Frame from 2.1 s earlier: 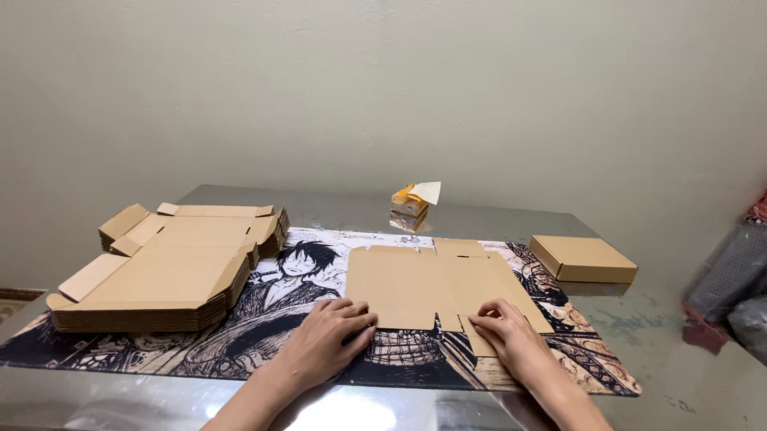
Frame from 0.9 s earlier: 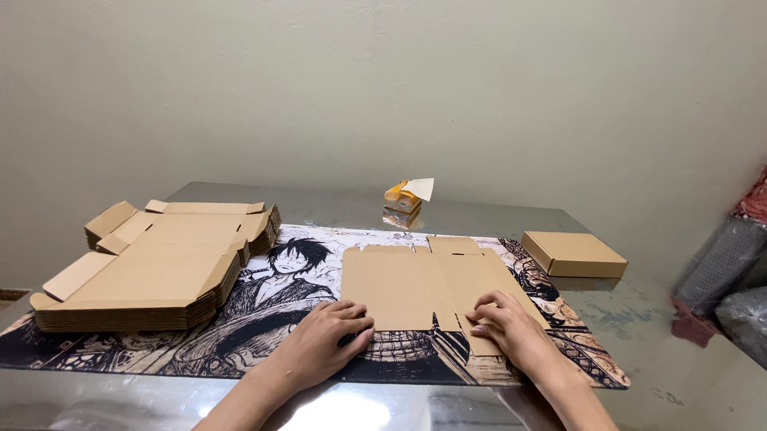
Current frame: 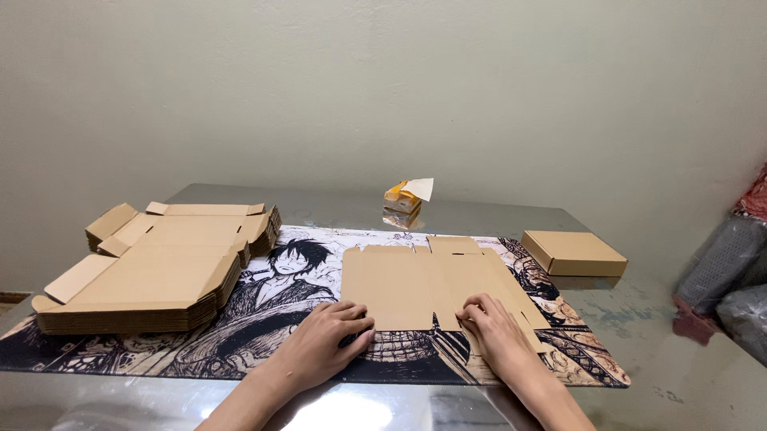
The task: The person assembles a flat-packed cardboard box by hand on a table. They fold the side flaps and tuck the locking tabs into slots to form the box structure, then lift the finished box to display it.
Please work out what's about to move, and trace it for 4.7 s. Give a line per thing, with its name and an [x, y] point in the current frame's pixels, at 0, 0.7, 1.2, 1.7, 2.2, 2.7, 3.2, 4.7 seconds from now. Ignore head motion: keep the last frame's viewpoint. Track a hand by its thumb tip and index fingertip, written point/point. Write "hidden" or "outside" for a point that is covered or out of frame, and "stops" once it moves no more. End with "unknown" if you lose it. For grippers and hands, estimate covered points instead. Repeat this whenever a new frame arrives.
flat die-cut cardboard box blank: [437, 290] [437, 289] [439, 290] [440, 291] [442, 292] [452, 298] [453, 298] [445, 300]
left hand: [374, 339]/[364, 346] [372, 339]/[365, 345] [375, 340]/[364, 352] [376, 341]/[370, 347] [376, 343]/[376, 339] [378, 344]/[370, 350] [378, 346]/[376, 346] [385, 285]/[379, 294]
right hand: [458, 330]/[464, 328] [476, 339]/[442, 321] [464, 341]/[439, 323] [454, 343]/[437, 324] [455, 340]/[433, 324] [459, 339]/[435, 331] [455, 341]/[436, 329] [442, 326]/[433, 290]

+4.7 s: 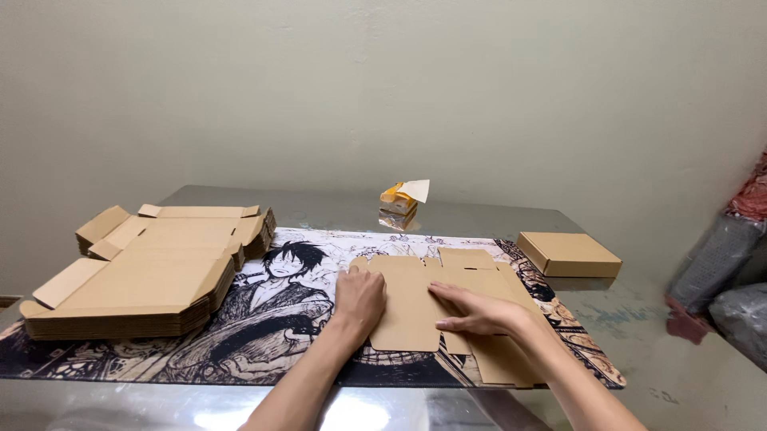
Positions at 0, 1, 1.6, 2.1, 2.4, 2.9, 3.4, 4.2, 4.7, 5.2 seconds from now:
flat die-cut cardboard box blank: [442, 304] [440, 309] [433, 313] [435, 314] [432, 314] [432, 316] [431, 316] [420, 319] stops
left hand: [382, 289]/[375, 298] [396, 284]/[375, 285] [386, 278]/[371, 285] [388, 282]/[365, 273] [387, 284]/[364, 274] [392, 287]/[374, 274] [391, 286]/[375, 274] [377, 281]/[366, 278] stops
right hand: [439, 330]/[430, 293] [442, 353]/[408, 282] [424, 354]/[408, 283] [431, 351]/[396, 288] [436, 355]/[396, 282] [429, 356]/[407, 278] [414, 350]/[410, 278] [393, 294]/[399, 296] [404, 296]/[409, 286] [403, 294]/[409, 285]

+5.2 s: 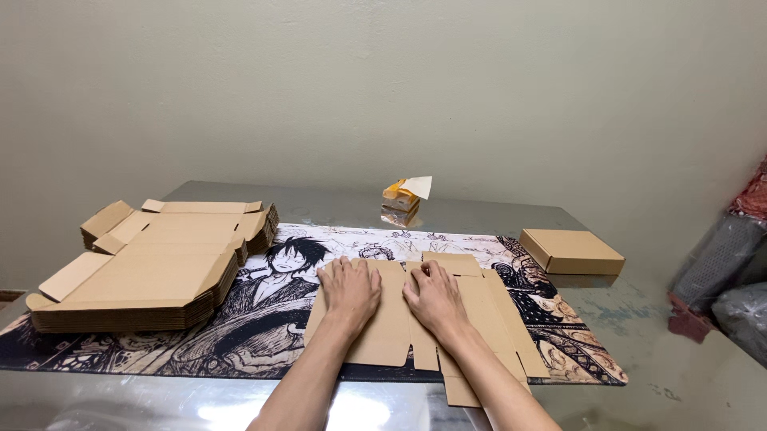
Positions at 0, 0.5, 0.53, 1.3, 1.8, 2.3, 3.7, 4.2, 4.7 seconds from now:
left hand: [379, 273]/[366, 271] [381, 272]/[360, 274] [381, 272]/[360, 273] [378, 274]/[354, 272] [381, 275]/[359, 267] [409, 295]/[416, 299] [420, 300]/[414, 287] [421, 300]/[414, 286] [422, 297]/[406, 298]

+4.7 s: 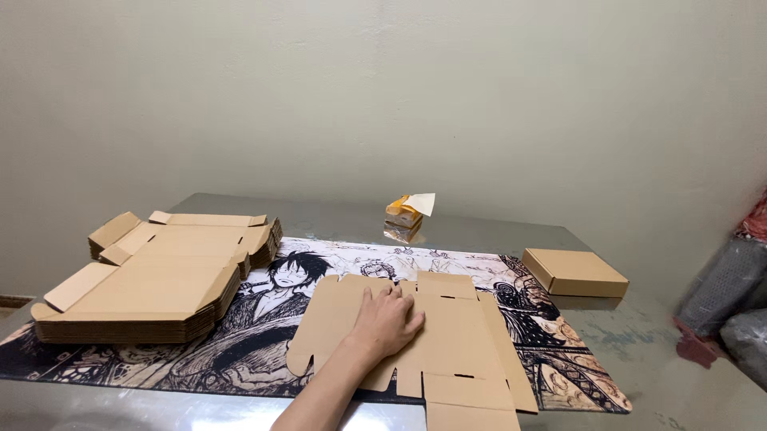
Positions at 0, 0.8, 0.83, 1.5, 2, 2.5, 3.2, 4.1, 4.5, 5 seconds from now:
flat die-cut cardboard box blank: [410, 332] [403, 349] stops
left hand: [424, 316]/[408, 316] [428, 314]/[415, 308] [428, 314]/[417, 307] [435, 309]/[428, 304] [439, 310]/[434, 310] [437, 311]/[432, 321] stops

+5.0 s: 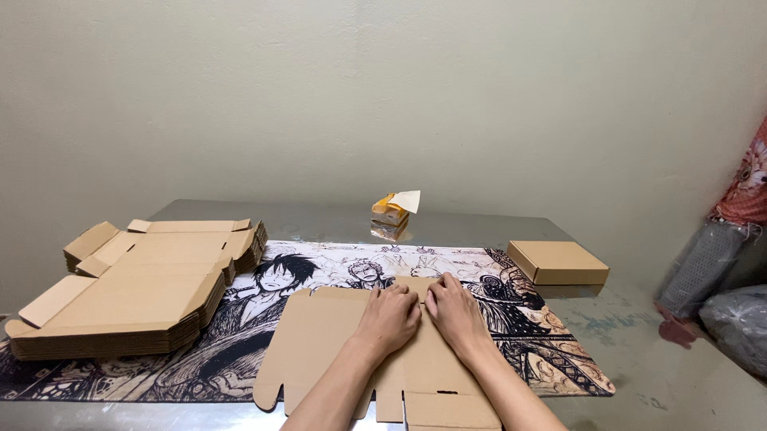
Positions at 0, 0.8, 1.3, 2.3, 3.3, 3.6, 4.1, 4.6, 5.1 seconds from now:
left hand: [421, 307]/[418, 315] [421, 308]/[419, 314] [422, 307]/[419, 315] [423, 310]/[425, 310] [423, 311]/[427, 304] [423, 311]/[427, 305] [422, 311]/[428, 302] [425, 314]/[413, 320] [423, 308]/[410, 295]

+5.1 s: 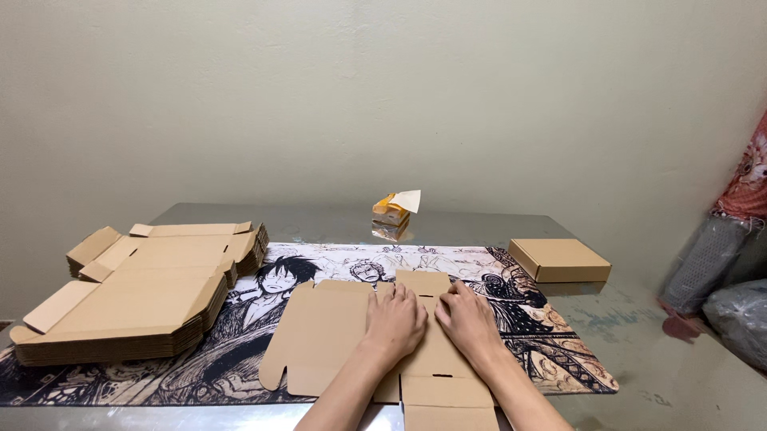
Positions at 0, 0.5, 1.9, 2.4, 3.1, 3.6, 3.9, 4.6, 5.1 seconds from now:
left hand: [425, 309]/[413, 296] [429, 309]/[419, 311] [427, 309]/[420, 317] stops

